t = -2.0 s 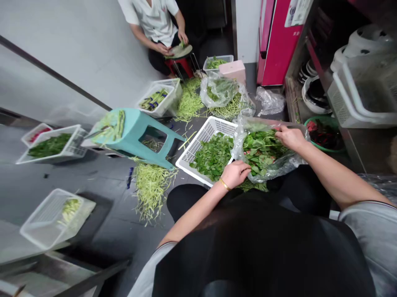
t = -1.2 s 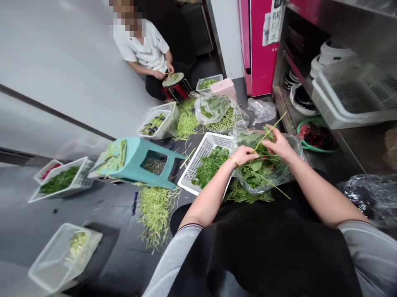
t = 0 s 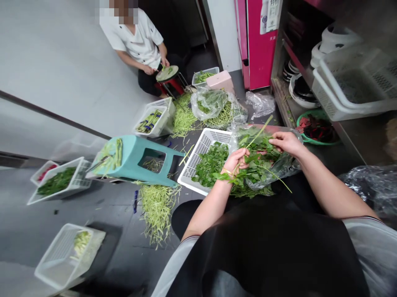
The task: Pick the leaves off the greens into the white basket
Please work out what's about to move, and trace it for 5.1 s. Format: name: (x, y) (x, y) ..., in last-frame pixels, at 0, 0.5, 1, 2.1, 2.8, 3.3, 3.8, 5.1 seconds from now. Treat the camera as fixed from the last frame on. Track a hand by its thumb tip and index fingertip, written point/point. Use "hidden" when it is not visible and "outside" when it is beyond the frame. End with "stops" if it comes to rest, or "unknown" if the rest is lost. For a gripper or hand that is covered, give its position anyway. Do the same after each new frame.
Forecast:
long leafy green stem: (246, 149) (245, 156) (193, 181) (196, 178) (189, 183) hidden hidden hidden
long leafy green stem: hidden hidden hidden hidden hidden hidden (245, 168) (216, 172)
left hand: (248, 149)/(248, 155) (243, 164)/(242, 170) (193, 180)/(200, 181) (191, 172)/(196, 170) (197, 187)/(197, 191) (231, 210)/(229, 207) (245, 172)/(243, 170) (216, 176)/(219, 178)
right hand: (266, 143)/(273, 146) (244, 154)/(250, 158) (200, 157)/(205, 148) unknown

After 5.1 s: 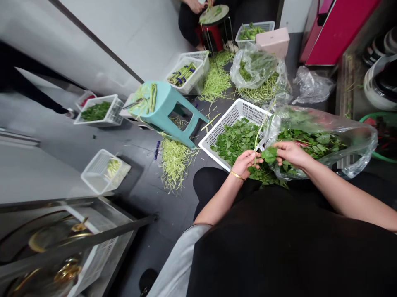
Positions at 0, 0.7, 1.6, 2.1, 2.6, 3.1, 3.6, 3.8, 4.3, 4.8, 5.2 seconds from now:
long leafy green stem: (256, 148) (272, 168) (275, 155) (245, 153) (225, 152) (236, 149) (223, 149) (210, 154) (233, 160) (242, 169) (220, 156)
left hand: (257, 153)/(256, 156) (265, 173)/(264, 171) (278, 164)/(272, 159) (249, 166)/(246, 163) (229, 155)/(225, 154) (239, 167)/(236, 165) (239, 174)/(238, 174) (230, 168)/(231, 169) (239, 170)/(241, 172) (241, 172)/(242, 175) (220, 160)/(221, 161)
right hand: (266, 152)/(267, 151) (271, 155)/(274, 154) (272, 168)/(274, 172) (252, 169)/(254, 170) (234, 145)/(237, 142) (238, 159)/(245, 164) (248, 130)/(249, 139) (238, 142)/(246, 147) (243, 170)/(247, 171) (240, 170)/(244, 176) (238, 158)/(239, 164)

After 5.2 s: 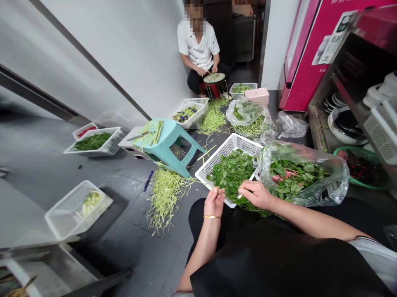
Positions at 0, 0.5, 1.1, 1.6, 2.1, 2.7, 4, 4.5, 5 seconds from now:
long leafy green stem: (221, 184) (248, 196) hidden hidden hidden hidden hidden hidden hidden
long leafy green stem: hidden hidden hidden (296, 167) (295, 175) (280, 189) (227, 179) (240, 175) hidden
left hand: (221, 188)/(222, 189) (246, 208)/(246, 212) (277, 192)/(274, 188) (286, 187)/(285, 188) (288, 193)/(283, 193) (280, 185)/(276, 184) (246, 180)/(243, 183) (253, 199)/(251, 202) unknown
right hand: (239, 185)/(240, 191) (292, 165)/(291, 167) (307, 166)/(305, 169) (307, 171)/(303, 165) (293, 183)/(292, 178) (284, 188)/(279, 190) (273, 180)/(274, 185) (263, 168)/(263, 170) (321, 148)/(324, 148)

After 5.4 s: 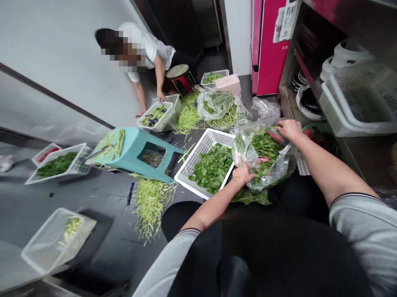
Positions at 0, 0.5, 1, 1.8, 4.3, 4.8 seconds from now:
clear plastic bag of greens: (265, 154) (261, 147) (250, 143) (265, 152) (274, 146) (279, 147)
left hand: (256, 173)/(246, 166) (221, 140)/(221, 142) (232, 160)/(233, 165) (229, 156)/(220, 145) (230, 151)/(231, 150) (229, 160)/(234, 159)
right hand: (277, 127)/(278, 125) (283, 157)/(278, 154) (280, 77)/(275, 71) (260, 154)/(256, 149) unknown

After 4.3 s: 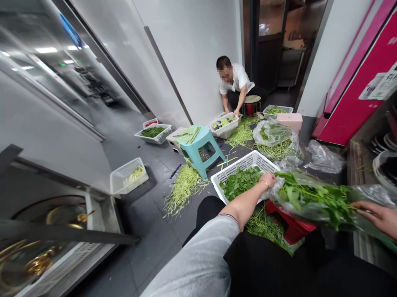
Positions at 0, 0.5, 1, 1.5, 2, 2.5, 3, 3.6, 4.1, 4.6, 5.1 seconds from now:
thick leafy green stalk: hidden (288, 208) (272, 188) (289, 199) (282, 198) (254, 187) (257, 184) (255, 190) (230, 182) (232, 180) (236, 181)
left hand: (276, 182)/(276, 182) (287, 191)/(289, 193) (259, 205)/(261, 202) (268, 215)/(271, 213) (251, 215)/(254, 213) (235, 207)/(241, 208) (231, 205)/(237, 207) (238, 207)/(245, 215) (227, 192)/(232, 192) (230, 191)/(236, 198) (235, 185)/(238, 193)

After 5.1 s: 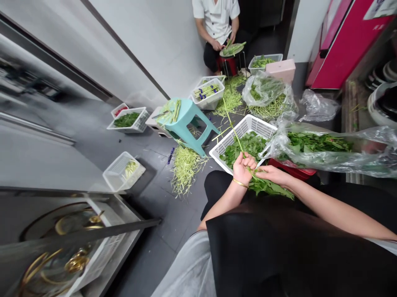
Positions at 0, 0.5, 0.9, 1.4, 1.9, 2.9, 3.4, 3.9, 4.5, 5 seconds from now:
thick leafy green stalk: (240, 146) (239, 135) (282, 145) (263, 162) (247, 153) hidden hidden hidden hidden hidden
leafy green sprig: hidden hidden hidden hidden hidden hidden (319, 137) (330, 142) (319, 128) (351, 114)
left hand: (239, 150)/(245, 157) (240, 145)/(246, 153) (271, 167)/(268, 169) (257, 173)/(257, 173) (248, 171)/(248, 174) (307, 147)/(314, 136) (310, 130)/(315, 127) (316, 138)/(324, 133) (305, 124)/(306, 124) (306, 102)/(304, 101)
right hand: (256, 175)/(256, 178) (267, 179)/(266, 182) (268, 172)/(270, 175) (258, 172)/(259, 172) (251, 138)/(253, 132) unknown

